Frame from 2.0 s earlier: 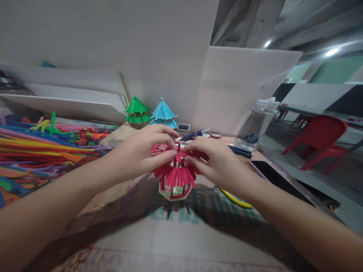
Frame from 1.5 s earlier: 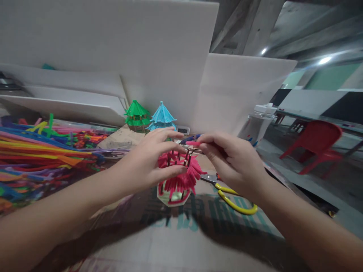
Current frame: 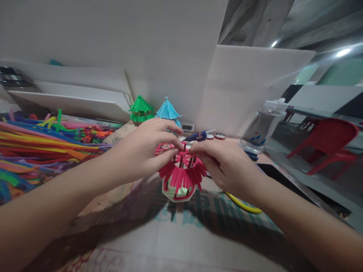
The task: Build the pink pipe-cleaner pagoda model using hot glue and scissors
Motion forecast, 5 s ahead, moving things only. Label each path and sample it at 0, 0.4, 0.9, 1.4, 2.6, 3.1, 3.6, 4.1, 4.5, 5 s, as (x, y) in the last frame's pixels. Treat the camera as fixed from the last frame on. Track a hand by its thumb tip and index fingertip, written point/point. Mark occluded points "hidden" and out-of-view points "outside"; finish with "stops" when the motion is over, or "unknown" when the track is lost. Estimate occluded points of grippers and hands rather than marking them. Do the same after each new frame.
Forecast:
right hand: (197, 150)/(186, 155) (196, 154)/(187, 157) (198, 155)/(190, 158) (199, 156)/(191, 159) (197, 156)/(190, 160) (199, 156)/(188, 159) (193, 157)/(189, 157) (197, 157)/(189, 157) (196, 157)/(189, 160) (194, 156)/(188, 159)

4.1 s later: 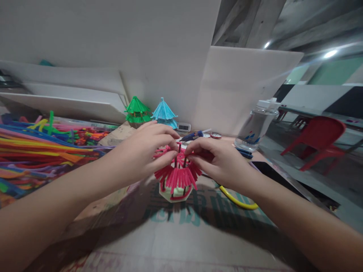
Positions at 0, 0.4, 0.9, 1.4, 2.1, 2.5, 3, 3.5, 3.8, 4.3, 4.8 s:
yellow and orange scissors: (229, 194) (229, 194) (229, 194) (229, 194) (229, 194) (229, 194) (229, 194) (228, 187) (243, 176) (255, 203) hidden
long pink pipe cleaner: (182, 153) (182, 153) (182, 152) (195, 146) (247, 136) (240, 132) (233, 120) (242, 115) (235, 99) (222, 73) (244, 122)
left hand: (177, 151)/(176, 155) (177, 151)/(176, 156) (177, 151)/(175, 156) (187, 157)/(200, 149) (221, 141)/(205, 145) (231, 130)/(215, 144) (199, 131)/(182, 142) (202, 127)/(186, 139) (196, 107)/(177, 126) (182, 89)/(171, 108) (204, 137)/(188, 141)
right hand: (193, 157)/(185, 157) (192, 157)/(185, 160) (189, 156)/(184, 159) (202, 146)/(199, 150) (283, 124)/(261, 139) (244, 134)/(231, 147) (263, 155)/(253, 144) (233, 190)/(219, 173) (242, 180)/(231, 163) (239, 226)/(216, 182) unknown

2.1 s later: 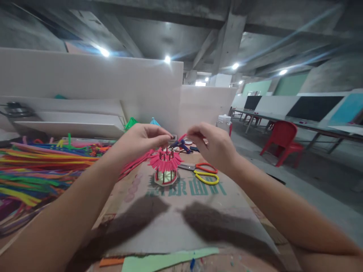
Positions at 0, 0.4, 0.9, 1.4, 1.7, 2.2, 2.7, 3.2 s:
yellow and orange scissors: (201, 172) (201, 172) (201, 172) (199, 173) (206, 164) (192, 163) (186, 158) (190, 160)
long pink pipe cleaner: (182, 138) (183, 137) (182, 132) (185, 130) (180, 125) (173, 118) (183, 133) (185, 134)
left hand: (174, 140)/(172, 143) (177, 136)/(177, 142) (168, 137)/(163, 143) (169, 136)/(165, 142) (166, 129)/(161, 136) (160, 124)/(157, 129) (170, 139)/(165, 142) (171, 141)/(168, 143)
right hand: (188, 133)/(184, 138) (184, 137)/(180, 142) (210, 148)/(207, 143) (204, 176)/(195, 166) (207, 167)/(201, 158) (186, 173)/(184, 163) (177, 162)/(174, 157) (177, 162)/(180, 157)

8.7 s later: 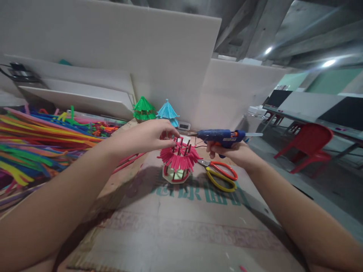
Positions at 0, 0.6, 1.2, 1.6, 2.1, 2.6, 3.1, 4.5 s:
blue hot glue gun: (222, 138) (220, 142) (216, 145) stops
left hand: (176, 143)/(176, 140) (174, 145)/(174, 145) (174, 147)/(173, 149) (174, 147)/(174, 148) (179, 143)/(178, 147) (174, 137)/(168, 142) (170, 138)/(173, 139) (174, 144)/(172, 146)
right hand: (208, 150)/(209, 147) (209, 148)/(210, 156) (204, 154)/(209, 154) (203, 153)/(210, 155) (205, 153)/(212, 156) (203, 154)/(211, 155) (203, 154)/(209, 154) (200, 154)/(203, 152)

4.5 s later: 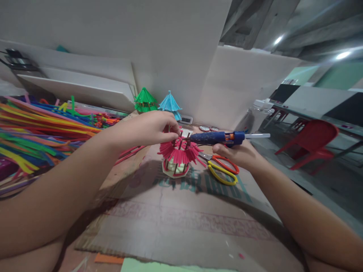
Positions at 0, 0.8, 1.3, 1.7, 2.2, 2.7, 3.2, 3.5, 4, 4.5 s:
blue hot glue gun: (219, 138) (224, 135) (223, 136) (223, 136) (223, 135) (224, 136) (223, 137) (228, 127) (201, 124) (199, 130)
short pink pipe cleaner piece: (180, 134) (178, 136) (178, 135) (178, 135) (178, 135) (178, 136) (178, 135) (177, 125) (178, 115) (180, 115)
left hand: (177, 136)/(175, 139) (176, 136)/(171, 139) (177, 137)/(173, 140) (177, 136)/(175, 138) (177, 136)/(174, 139) (178, 136)/(174, 140) (178, 136)/(172, 140) (178, 128)/(174, 132) (180, 122)/(176, 127) (182, 122)/(178, 128)
right hand: (204, 147)/(207, 145) (216, 141)/(218, 150) (215, 142)/(216, 142) (214, 142)/(216, 144) (214, 142)/(215, 143) (214, 143)/(213, 141) (215, 144)/(215, 144) (224, 129)/(216, 139) (198, 127)/(200, 127) (197, 133)/(198, 131)

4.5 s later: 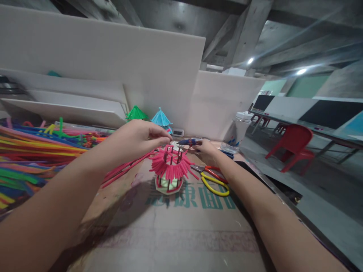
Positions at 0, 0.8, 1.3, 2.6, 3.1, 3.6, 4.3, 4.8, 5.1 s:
short pink pipe cleaner piece: (169, 132) (172, 135) (178, 154) (179, 143) (178, 144) (173, 152) stops
left hand: (170, 140)/(168, 145) (172, 142)/(170, 147) (178, 155)/(178, 158) (178, 143)/(173, 147) (177, 144)/(171, 148) (169, 153)/(169, 153) stops
right hand: (188, 145)/(190, 143) (197, 148)/(199, 146) (185, 133)/(182, 136) (180, 144)/(182, 148) (179, 144)/(179, 146) (176, 149)/(177, 154) (174, 152)/(173, 157) (176, 146)/(174, 150) (186, 146)/(187, 151)

